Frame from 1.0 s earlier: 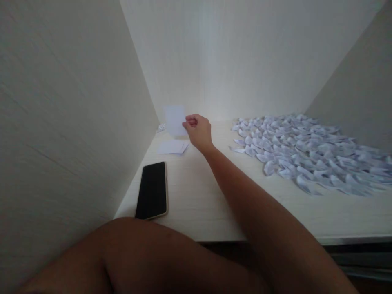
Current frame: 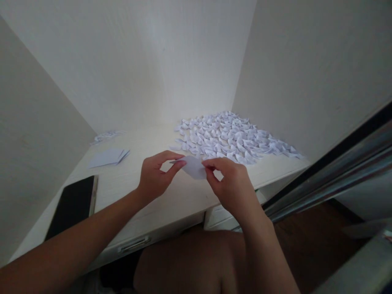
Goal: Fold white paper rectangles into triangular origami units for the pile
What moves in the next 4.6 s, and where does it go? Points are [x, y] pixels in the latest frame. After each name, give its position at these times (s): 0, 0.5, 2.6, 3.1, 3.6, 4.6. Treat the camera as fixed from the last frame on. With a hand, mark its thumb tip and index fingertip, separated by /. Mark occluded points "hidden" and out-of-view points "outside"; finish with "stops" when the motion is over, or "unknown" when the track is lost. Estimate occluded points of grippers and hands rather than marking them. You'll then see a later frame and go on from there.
white paper rectangle: [194, 167] [199, 170] [211, 171] [210, 188] [193, 171] [197, 162]
left hand: [187, 162]/[185, 157] [191, 166]/[182, 160] [120, 155]/[110, 152] [193, 186]/[203, 164] [193, 173]/[194, 171] [187, 171]/[186, 144]
right hand: [207, 169]/[198, 164] [208, 166]/[210, 162] [223, 155]/[223, 157] [211, 162]/[221, 160] [215, 160]/[210, 155] [202, 167]/[203, 177]

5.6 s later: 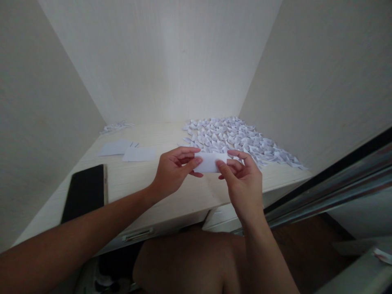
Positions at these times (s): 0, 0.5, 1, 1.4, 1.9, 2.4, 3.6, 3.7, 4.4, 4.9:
white paper rectangle: [210, 163] [209, 164] [209, 165] [210, 166] [208, 169] [207, 174] [207, 165] stops
left hand: [205, 160]/[201, 151] [205, 161]/[201, 154] [205, 161]/[201, 154] [206, 161]/[201, 156] [206, 162]/[202, 157] [207, 164]/[203, 155] [206, 160]/[202, 146] [206, 160]/[201, 146] [207, 164]/[197, 144] [211, 171]/[198, 144]
right hand: [217, 159]/[227, 154] [214, 162]/[221, 154] [214, 162]/[220, 154] [216, 162]/[219, 156] [216, 163]/[215, 160] [210, 167]/[208, 173] [213, 159]/[208, 162] [212, 159]/[208, 162] [213, 159]/[210, 160] [214, 159]/[211, 159]

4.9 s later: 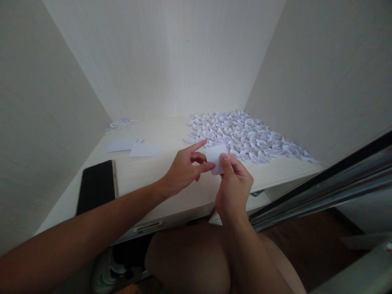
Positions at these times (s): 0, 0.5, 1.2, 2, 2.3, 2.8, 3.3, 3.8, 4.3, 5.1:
white paper rectangle: [216, 158] [219, 158] [221, 157] [215, 161] [214, 163] [210, 163] [218, 160] [217, 151] [219, 155] [217, 158]
left hand: [220, 165]/[205, 138] [223, 173]/[208, 144] [222, 171]/[213, 150] [211, 159]/[201, 172] [208, 156]/[198, 172] [207, 149]/[200, 163] [211, 166]/[216, 162] [212, 161]/[213, 158] [214, 162]/[214, 162] [216, 160]/[212, 151]
right hand: [222, 153]/[219, 153] [225, 154]/[222, 155] [228, 153]/[223, 157] [221, 155]/[219, 159] [219, 156]/[217, 159] [216, 155]/[214, 161] [223, 155]/[222, 158] [224, 161]/[224, 151] [221, 158]/[220, 168] [217, 158]/[230, 151]

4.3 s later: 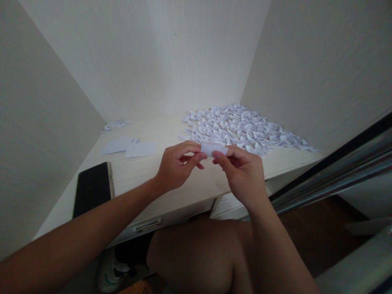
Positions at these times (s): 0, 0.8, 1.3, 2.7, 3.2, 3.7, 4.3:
left hand: [207, 156]/[208, 156] [208, 154]/[205, 145] [209, 154]/[205, 147] [211, 153]/[208, 152] [207, 153]/[205, 152] [202, 150]/[200, 155] [205, 151]/[203, 157]
right hand: [214, 152]/[213, 162] [209, 152]/[222, 144] [209, 151]/[215, 153] [213, 147]/[212, 154] [210, 149]/[213, 158] [209, 151]/[212, 159] [212, 150]/[215, 158]

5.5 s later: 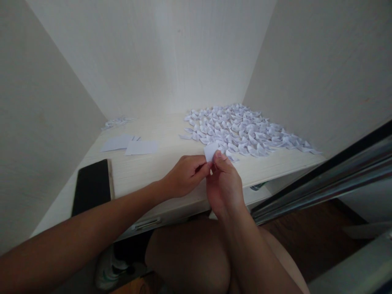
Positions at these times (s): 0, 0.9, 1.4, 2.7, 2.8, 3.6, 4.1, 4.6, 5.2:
white paper rectangle: [211, 152] [205, 152] [198, 211] hidden hidden hidden hidden outside outside
left hand: [212, 164]/[208, 175] [206, 151]/[205, 144] [208, 158]/[207, 156] unknown
right hand: [214, 149]/[213, 154] [211, 145]/[205, 152] [208, 156]/[212, 156] [251, 206]/[245, 213] [254, 207]/[247, 216] unknown

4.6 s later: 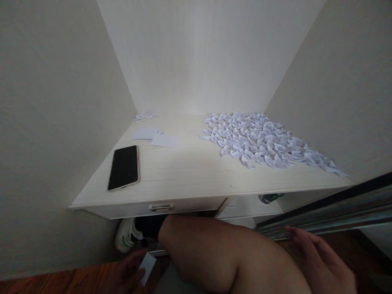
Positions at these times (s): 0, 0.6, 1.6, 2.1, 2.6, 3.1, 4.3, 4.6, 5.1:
white paper rectangle: [147, 268] outside [211, 179] [212, 171] [213, 173] stops
left hand: [158, 256]/[157, 244] outside/[181, 275] [215, 180]/[211, 175] [213, 164]/[213, 161] [214, 162]/[217, 166] [214, 165]/[218, 170] [216, 166]/[217, 172] [214, 166]/[217, 172] [216, 168]/[215, 174]
right hand: [295, 229]/[289, 228] outside [228, 176]/[224, 184] [218, 170]/[217, 168] stops

